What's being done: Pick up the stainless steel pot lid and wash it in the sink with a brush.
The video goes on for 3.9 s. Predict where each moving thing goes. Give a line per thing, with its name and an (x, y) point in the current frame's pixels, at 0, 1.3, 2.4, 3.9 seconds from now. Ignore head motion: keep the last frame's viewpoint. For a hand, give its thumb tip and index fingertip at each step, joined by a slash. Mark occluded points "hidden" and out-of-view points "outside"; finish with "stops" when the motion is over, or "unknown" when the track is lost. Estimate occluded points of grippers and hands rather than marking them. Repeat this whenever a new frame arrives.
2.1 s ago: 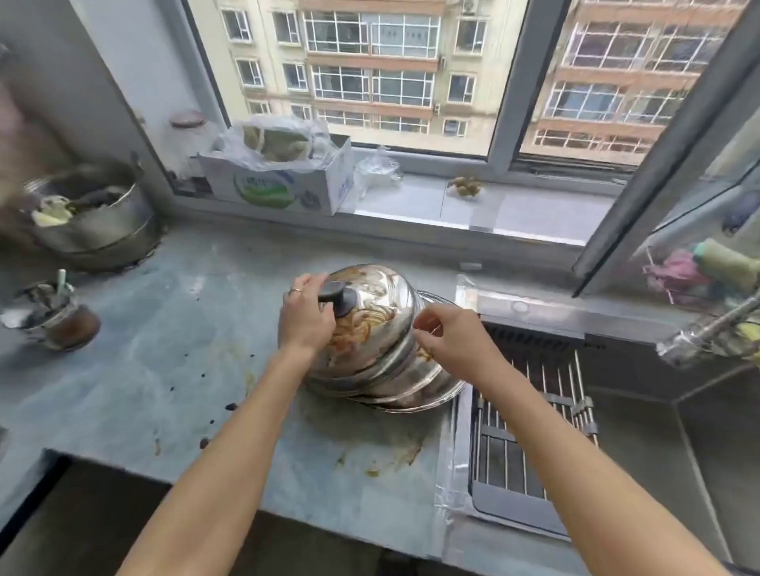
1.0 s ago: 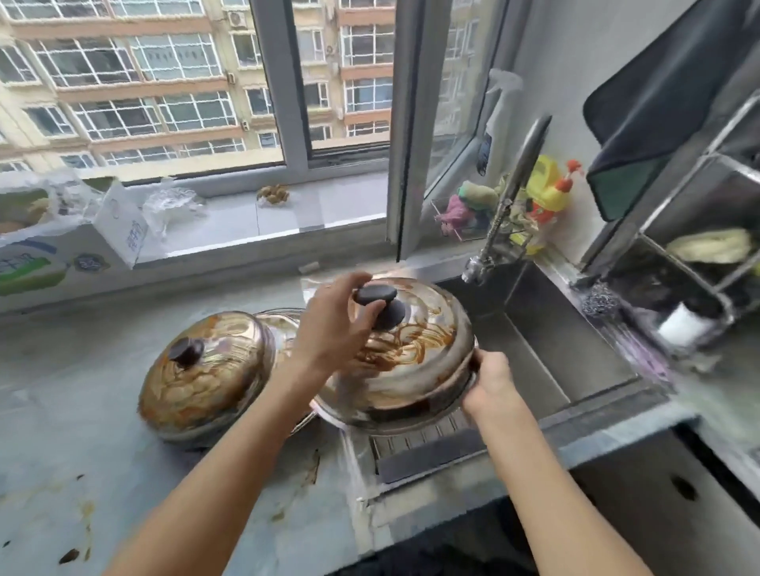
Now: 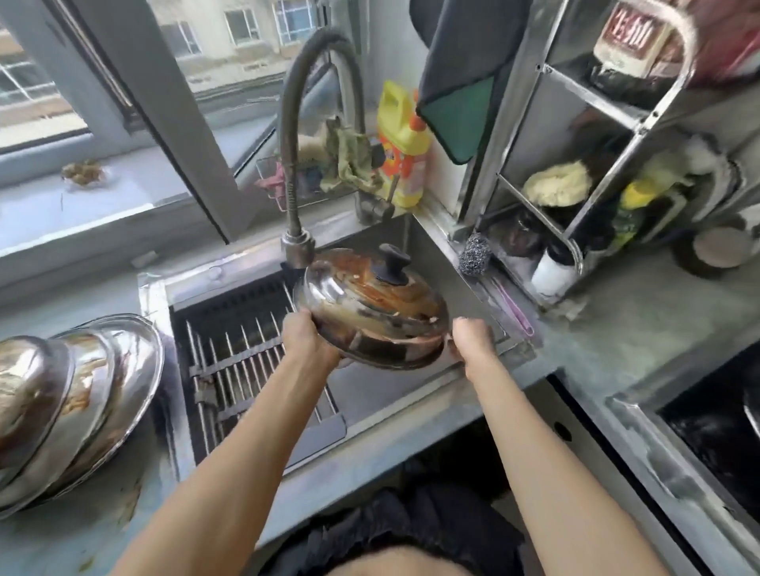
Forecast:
stainless steel pot lid with black knob: (375, 309) (355, 305) (357, 296) (348, 346)
purple-handled steel wool brush: (492, 279) (402, 255) (391, 231) (339, 284)
left hand: (315, 315)/(331, 297) (302, 295)/(311, 295) (302, 277)/(317, 287) (287, 332)/(311, 345)
right hand: (456, 324)/(449, 328) (402, 240)/(397, 218) (393, 213)/(393, 194) (347, 280)/(337, 283)

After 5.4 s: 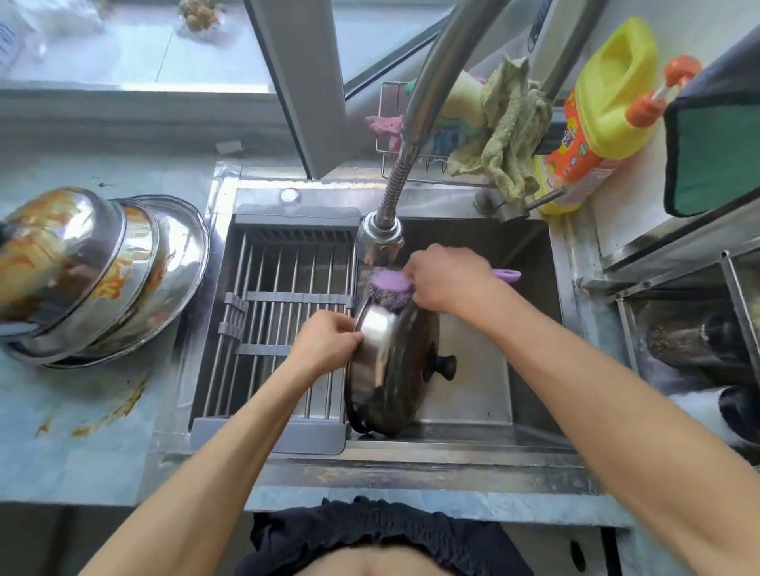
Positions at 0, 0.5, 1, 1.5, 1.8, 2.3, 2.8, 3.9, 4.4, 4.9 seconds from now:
purple-handled steel wool brush: (416, 283) (409, 291) (417, 280) (407, 285) (401, 288) (428, 273) (407, 283) (415, 276) (410, 279) (405, 288)
left hand: (355, 335)/(357, 348) (366, 319)/(359, 327) (346, 343)/(356, 346) (369, 319)/(351, 351) (355, 323)/(353, 333) (359, 329)/(361, 335) (356, 312)/(351, 325) (354, 338)/(352, 344) (361, 320)/(358, 329) (352, 348)/(354, 345)
right hand: (421, 282)/(414, 278) (421, 292)/(404, 292) (425, 282)/(418, 279) (420, 290)/(413, 289) (412, 288)/(402, 288) (431, 272)/(428, 273) (417, 282)/(411, 282) (418, 277)/(415, 273) (423, 278)/(420, 280) (416, 284)/(410, 285)

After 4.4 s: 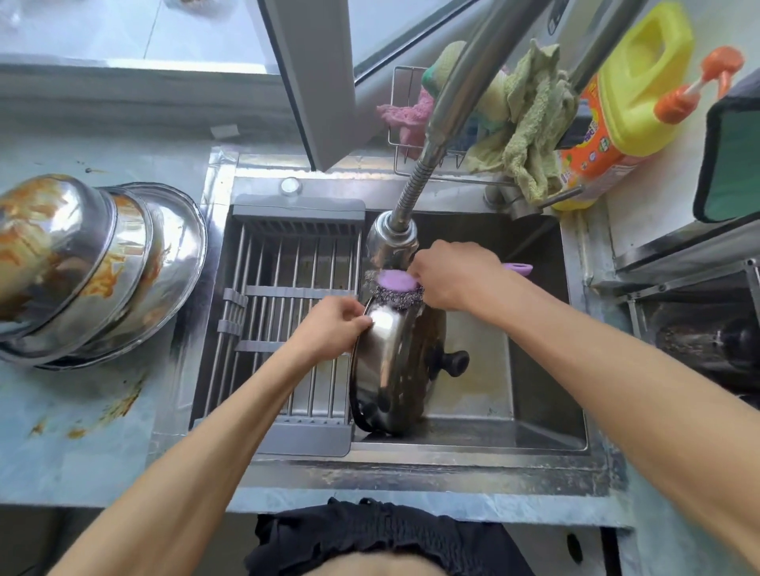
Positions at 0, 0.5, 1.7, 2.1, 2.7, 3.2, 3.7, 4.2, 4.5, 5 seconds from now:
purple-handled steel wool brush: (419, 280) (414, 289) (430, 277) (419, 280) (428, 275) (422, 282) (428, 278) (423, 283) (401, 285) (425, 273)
left hand: (367, 320)/(364, 330) (357, 349)/(360, 347) (363, 340)/(354, 349) (367, 325)/(357, 336) (371, 319)/(357, 336) (370, 315)/(362, 327) (352, 359)/(362, 351) (375, 307)/(372, 313) (358, 328)/(347, 337) (355, 340)/(353, 352)
right hand: (433, 279)/(430, 281) (426, 285)/(419, 286) (439, 275)/(434, 275) (430, 281)/(425, 281) (434, 277)/(432, 278) (432, 283)/(428, 282) (435, 278)/(430, 278) (440, 287)/(434, 290) (411, 282)/(408, 278) (429, 272)/(425, 271)

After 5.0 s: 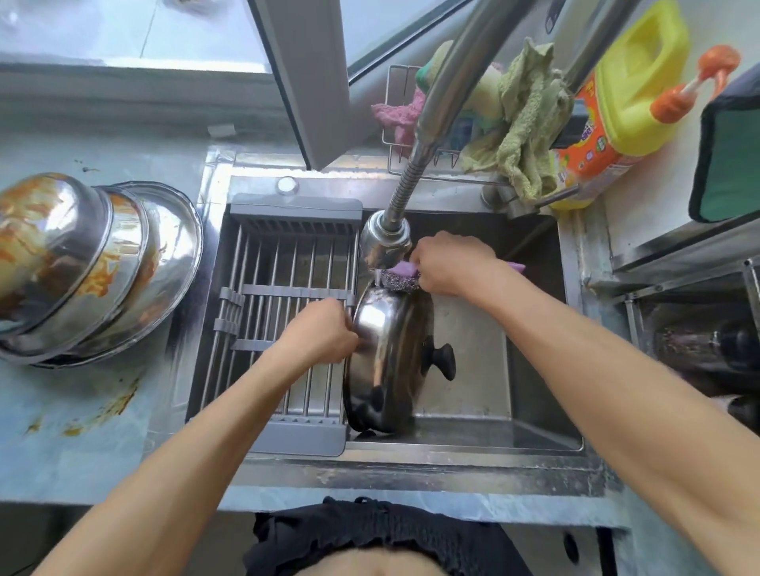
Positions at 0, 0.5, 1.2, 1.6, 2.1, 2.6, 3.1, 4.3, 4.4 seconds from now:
stainless steel pot lid with black knob: (389, 357) (388, 361) (399, 353) (394, 350) (396, 349) (392, 349) (397, 335) (394, 314) (388, 314)
purple-handled steel wool brush: (420, 272) (406, 279) (428, 296) (430, 287) (431, 275) (394, 307) (423, 338) (425, 370) (440, 373)
left hand: (350, 339)/(348, 352) (361, 304)/(359, 323) (340, 298)/(355, 318) (328, 306)/(344, 321) (326, 308)/(338, 318) (326, 310)/(337, 321) (336, 301)/(354, 322) (325, 288)/(346, 309) (318, 288)/(341, 308)
right hand: (425, 271)/(421, 271) (418, 276)/(418, 281) (436, 301)/(430, 303) (441, 296)/(433, 294) (438, 284)/(434, 282) (403, 307)/(396, 297) (432, 343)/(425, 330) (437, 373)/(426, 361) (447, 377)/(432, 361)

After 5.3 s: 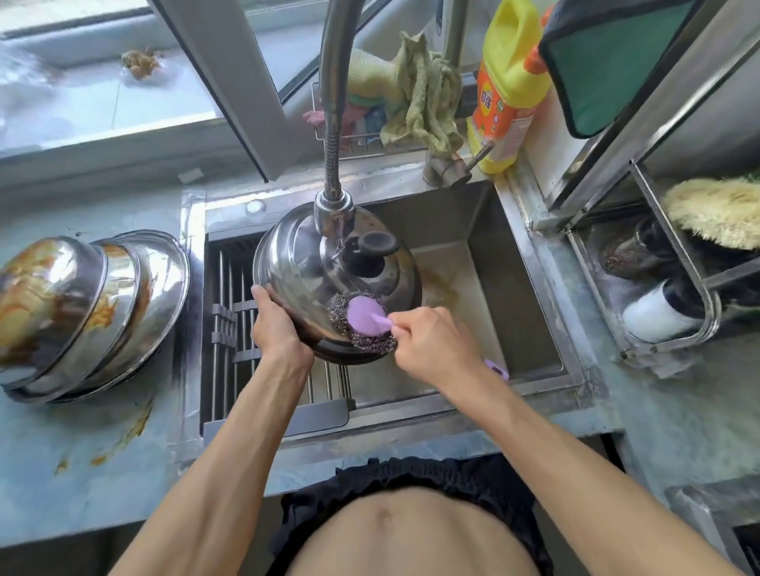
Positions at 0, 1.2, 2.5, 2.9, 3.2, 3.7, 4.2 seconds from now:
stainless steel pot lid with black knob: (337, 281) (340, 312) (350, 317) (366, 321) (367, 320) (368, 315) (364, 313)
purple-handled steel wool brush: (389, 327) (384, 248) (356, 260) (372, 259) (369, 269) (393, 229) (431, 250)
left hand: (266, 281)/(290, 291) (267, 297)/(283, 304) (276, 289)/(294, 306) (299, 271)/(324, 302) (302, 268)/(323, 301) (310, 264)/(330, 296) (294, 271)/(317, 284)
right hand: (401, 327)/(400, 338) (389, 252)/(386, 254) (365, 259)/(358, 269) (378, 262)/(370, 265) (381, 270)/(376, 274) (398, 232)/(398, 243) (419, 245)/(434, 271)

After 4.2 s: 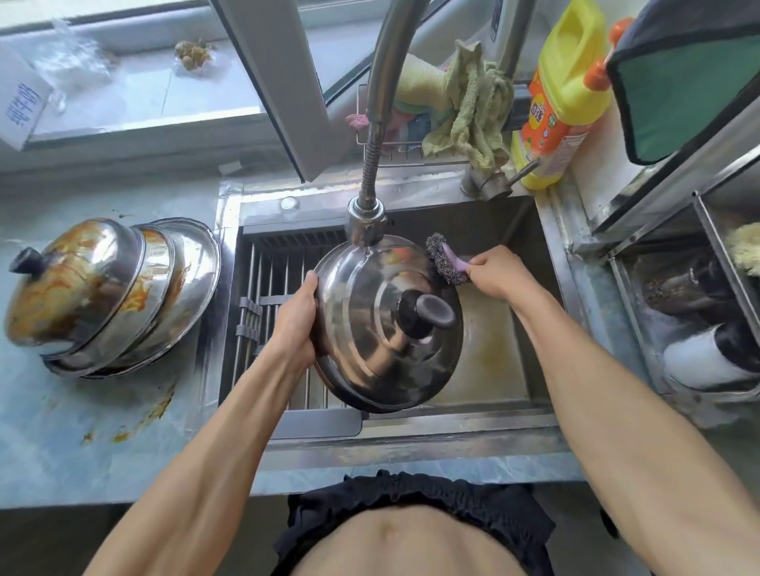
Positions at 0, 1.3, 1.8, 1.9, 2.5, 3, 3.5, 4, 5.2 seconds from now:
stainless steel pot lid with black knob: (387, 323) (378, 298) (375, 305) (367, 305) (341, 304) (335, 305) (353, 304) (345, 320) (347, 306)
purple-handled steel wool brush: (462, 265) (479, 353) (429, 346) (441, 349) (424, 274) (393, 270) (425, 266) (403, 276) (409, 253)
left hand: (321, 274)/(343, 289) (308, 288)/(330, 295) (314, 274)/(341, 295) (303, 276)/(329, 298) (265, 278)/(291, 304) (259, 277)/(275, 297) (294, 255)/(299, 261) (282, 295)/(291, 299) (327, 247)/(315, 261)
right hand: (450, 258)/(462, 286) (490, 359)/(478, 346) (439, 354)/(430, 349) (451, 356)/(443, 351) (430, 273)/(426, 278) (404, 273)/(402, 267) (431, 264)/(426, 272) (412, 280)/(404, 288) (417, 260)/(414, 253)

